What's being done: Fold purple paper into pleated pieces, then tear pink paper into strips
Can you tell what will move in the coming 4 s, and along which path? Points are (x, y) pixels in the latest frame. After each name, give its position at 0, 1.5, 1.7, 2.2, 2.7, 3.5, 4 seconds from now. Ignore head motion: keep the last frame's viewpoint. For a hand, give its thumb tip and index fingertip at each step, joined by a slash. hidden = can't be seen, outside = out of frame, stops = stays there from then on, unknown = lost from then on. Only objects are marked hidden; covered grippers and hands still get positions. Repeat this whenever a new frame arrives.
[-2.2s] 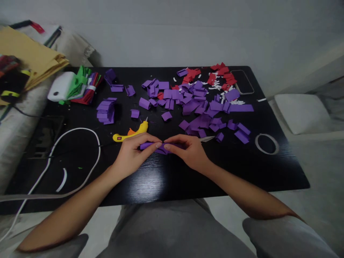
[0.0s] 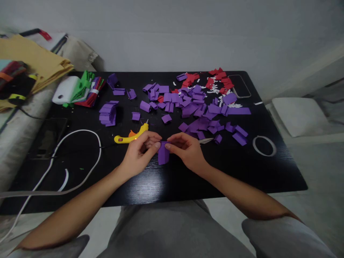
left hand: (161, 143)/(162, 140) (162, 146)/(164, 144) (161, 145)/(163, 141) (162, 146)/(166, 144) (163, 146)/(164, 145) (164, 145)/(162, 147) (163, 145)/(160, 146)
right hand: (164, 147)/(168, 142) (164, 144)/(165, 143) (163, 146)/(166, 143) (164, 145)/(165, 142) (164, 145)/(165, 141) (165, 144)/(167, 142) (163, 146)/(165, 148)

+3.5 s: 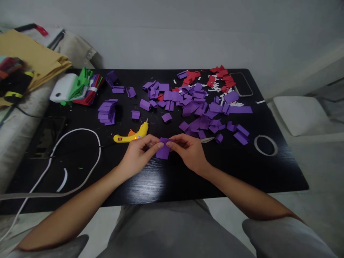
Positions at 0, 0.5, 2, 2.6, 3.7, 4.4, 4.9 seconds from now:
purple paper strip: (163, 148) (164, 148) (164, 151) (164, 150) (160, 142) (146, 114) (143, 80)
left hand: (164, 144)/(162, 147) (163, 145)/(160, 145) (162, 143)/(160, 144) (160, 140)/(158, 144) (157, 126)/(155, 135) (144, 106)/(142, 99) (135, 75)/(142, 80)
right hand: (165, 143)/(167, 142) (163, 146)/(166, 147) (166, 143)/(167, 146) (168, 139)/(165, 139) (163, 131)/(159, 129) (148, 102)/(146, 96) (141, 82)/(147, 70)

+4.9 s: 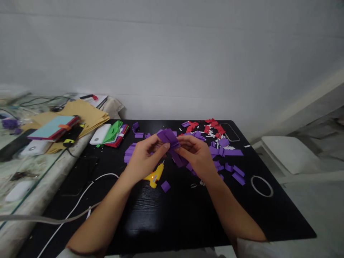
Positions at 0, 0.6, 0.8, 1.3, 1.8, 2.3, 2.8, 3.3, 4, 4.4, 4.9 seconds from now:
purple paper strip: (172, 146) (173, 147) (171, 144) (174, 148) (178, 161) (199, 138) (197, 137) (187, 141) (178, 148) (172, 151) (171, 154)
black-handled scissors: (199, 184) (199, 184) (199, 184) (199, 184) (199, 184) (199, 184) (196, 181) (159, 159) (158, 161) (160, 163) (160, 165)
left hand: (169, 145)/(171, 145) (170, 144)/(169, 142) (168, 143)/(166, 143) (173, 150)/(173, 147) (176, 156)/(177, 151) (187, 191)/(184, 186) (180, 199)/(178, 195) (154, 184)/(150, 184) (153, 178)/(147, 177) (151, 177)/(148, 172) (150, 178)/(148, 175)
right hand: (172, 149)/(173, 140) (172, 151)/(175, 143) (173, 151)/(175, 142) (174, 151)/(178, 147) (177, 157)/(174, 157) (197, 134)/(195, 136) (196, 138)/(195, 136) (186, 142)/(187, 139) (177, 150)/(180, 146) (173, 155)/(175, 151) (173, 157)/(174, 153)

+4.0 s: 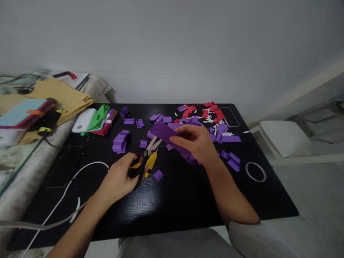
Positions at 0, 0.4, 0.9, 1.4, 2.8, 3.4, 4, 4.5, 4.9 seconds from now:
purple paper strip: (170, 138) (163, 142) (161, 145) (162, 146) (169, 138) (187, 115) (188, 112) (176, 119) (175, 119)
black-handled scissors: (147, 153) (148, 156) (149, 158) (150, 157) (139, 114) (153, 129) (154, 129) (161, 135) (162, 134)
left hand: (144, 169)/(137, 167) (142, 168)/(138, 163) (141, 168)/(138, 166) (143, 169)/(138, 173) (162, 139)/(152, 137) (150, 149)/(137, 150) (151, 146)/(140, 146) (153, 148)/(147, 144) (152, 147)/(147, 146)
right hand: (168, 141)/(172, 135) (163, 146)/(166, 142) (163, 149)/(164, 143) (163, 148)/(163, 144) (168, 145)/(174, 132) (189, 120)/(193, 115) (191, 116)/(196, 114) (181, 124)/(186, 119) (182, 123)/(187, 120)

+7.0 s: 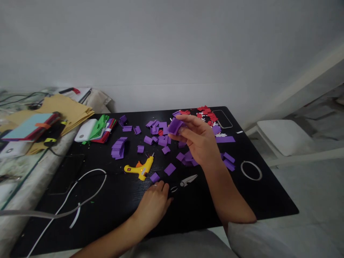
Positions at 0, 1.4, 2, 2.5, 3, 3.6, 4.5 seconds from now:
purple paper strip: (175, 127) (155, 139) (156, 138) (154, 137) (154, 137) (157, 139) (160, 148)
black-handled scissors: (179, 186) (171, 181) stops
left hand: (167, 198)/(168, 194) (155, 146)/(148, 130) (155, 144)/(153, 139) (152, 139)/(148, 133) (153, 141)/(146, 136) (159, 148)/(155, 140) (153, 146)/(157, 148)
right hand: (178, 127)/(178, 118) (154, 144)/(158, 138) (153, 143)/(158, 140) (159, 140)/(157, 129) (160, 144)/(160, 129) (157, 142)/(159, 134) (158, 138)/(151, 142)

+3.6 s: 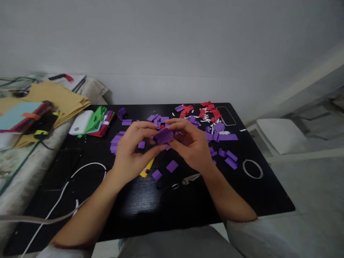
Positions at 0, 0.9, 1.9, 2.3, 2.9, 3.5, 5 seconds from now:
purple paper strip: (164, 136) (167, 146) (186, 126) (205, 116) (195, 115) (192, 116) (192, 117)
black-handled scissors: (181, 183) (181, 183) (181, 185) (155, 120) (164, 135) (165, 135) (158, 127)
left hand: (165, 146)/(161, 137) (159, 144)/(164, 146) (167, 193)/(168, 191) (151, 148)/(145, 141) (153, 151)/(147, 143) (152, 150)/(147, 142) (158, 145)/(143, 144)
right hand: (164, 140)/(167, 131) (166, 136)/(157, 139) (185, 127)/(188, 117) (203, 117)/(208, 108) (194, 118)/(199, 110) (191, 118)/(195, 112) (190, 118)/(198, 111)

